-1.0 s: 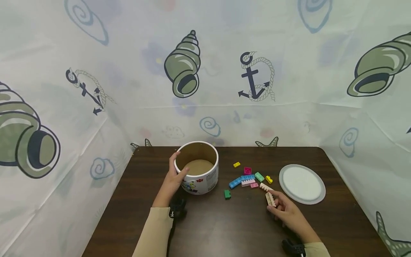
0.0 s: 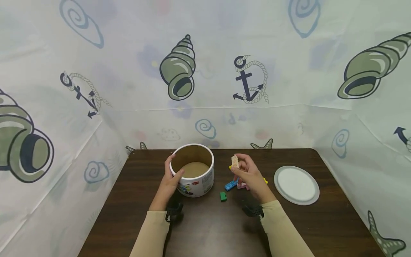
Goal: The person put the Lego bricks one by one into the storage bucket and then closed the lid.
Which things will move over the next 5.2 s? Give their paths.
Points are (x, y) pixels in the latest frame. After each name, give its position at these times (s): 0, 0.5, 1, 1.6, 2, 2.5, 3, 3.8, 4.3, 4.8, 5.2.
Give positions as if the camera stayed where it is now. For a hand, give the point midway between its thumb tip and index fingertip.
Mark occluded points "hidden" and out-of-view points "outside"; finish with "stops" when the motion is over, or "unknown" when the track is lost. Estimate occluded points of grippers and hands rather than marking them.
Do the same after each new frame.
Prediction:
long cream Lego brick: (235, 162) (210, 140) (192, 145) (192, 174) stops
right hand: (228, 160) (202, 139) (183, 144) (184, 145) (182, 155) (185, 178) (218, 188) (259, 187) stops

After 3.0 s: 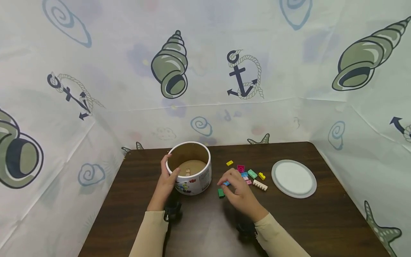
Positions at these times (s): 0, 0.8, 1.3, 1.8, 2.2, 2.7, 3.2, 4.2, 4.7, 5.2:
long cream Lego brick: (260, 185) (258, 185) (260, 186) (260, 184) (260, 184) (258, 184) (245, 184) (212, 145) (191, 140) (187, 148)
right hand: (215, 186) (256, 183) (256, 187) (256, 186) (256, 184) (258, 182) (246, 180) (214, 144) (193, 138) (189, 143)

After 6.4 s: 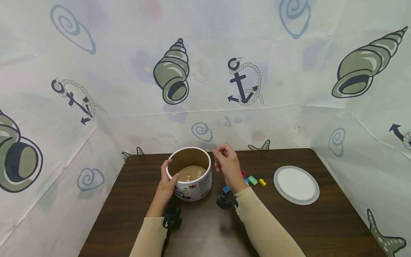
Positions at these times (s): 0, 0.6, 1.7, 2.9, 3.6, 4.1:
right hand: (210, 152) (225, 173) (257, 181) stops

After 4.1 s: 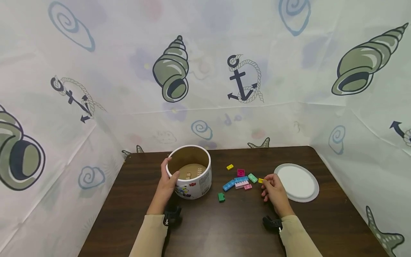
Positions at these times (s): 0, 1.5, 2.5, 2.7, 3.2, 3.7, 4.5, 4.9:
small yellow Lego brick: (261, 181) (226, 151) (192, 155) (190, 157) hidden hidden hidden hidden
right hand: (258, 179) (223, 150) (191, 154) (189, 153) (196, 154) (203, 158) (234, 171) (251, 174)

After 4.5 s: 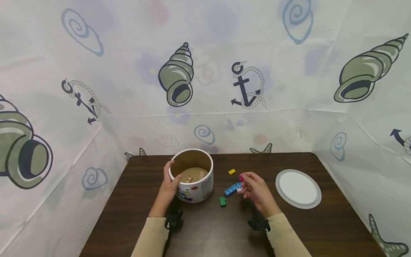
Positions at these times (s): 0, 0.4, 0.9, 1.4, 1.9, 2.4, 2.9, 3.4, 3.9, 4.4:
mint green Lego brick: (255, 183) (255, 183) (255, 183) (254, 184) (254, 184) (256, 182) (259, 187) (253, 185) (252, 182) (234, 167)
right hand: (236, 175) (253, 178) (252, 181) (249, 185) (249, 187) (251, 186) (255, 186) (247, 184) (247, 181) (232, 168)

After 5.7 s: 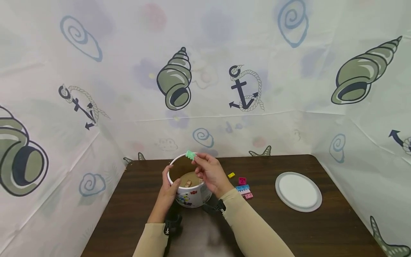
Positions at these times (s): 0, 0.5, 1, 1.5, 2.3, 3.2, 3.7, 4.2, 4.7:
mint green Lego brick: (191, 155) hidden hidden hidden (204, 177) stops
right hand: (189, 157) (191, 159) (193, 164) (204, 169) (236, 176) (241, 180) (238, 180) (235, 181) (234, 183)

